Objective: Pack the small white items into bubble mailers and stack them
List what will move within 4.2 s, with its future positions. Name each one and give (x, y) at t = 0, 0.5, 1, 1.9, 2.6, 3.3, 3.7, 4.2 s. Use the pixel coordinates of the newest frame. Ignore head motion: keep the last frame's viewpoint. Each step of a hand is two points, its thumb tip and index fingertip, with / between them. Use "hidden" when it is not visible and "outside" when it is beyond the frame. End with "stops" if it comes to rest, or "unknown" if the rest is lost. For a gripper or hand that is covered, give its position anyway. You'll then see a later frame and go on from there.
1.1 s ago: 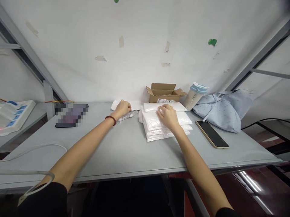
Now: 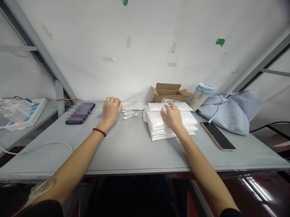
white flat-folded packaging sleeve: (127, 106) (143, 111) (152, 107) (149, 114) (153, 110) (152, 112) (155, 109) (156, 109)
small white wrapped item: (130, 115) (130, 115) (130, 115) (130, 115) (130, 115) hidden hidden (137, 114)
left hand: (119, 103)/(121, 105) (144, 118)/(148, 120) (130, 108)/(131, 106) (136, 113)/(134, 114) (123, 118)/(122, 120) (133, 110)/(136, 108) (140, 120)/(143, 116) (133, 117)/(135, 117)
right hand: (162, 111)/(162, 107) (154, 115)/(147, 110) (159, 113)/(151, 108) (151, 120)/(149, 107) (154, 116)/(156, 105) (151, 117)/(152, 107) (155, 113)/(157, 104) (155, 114)/(157, 105)

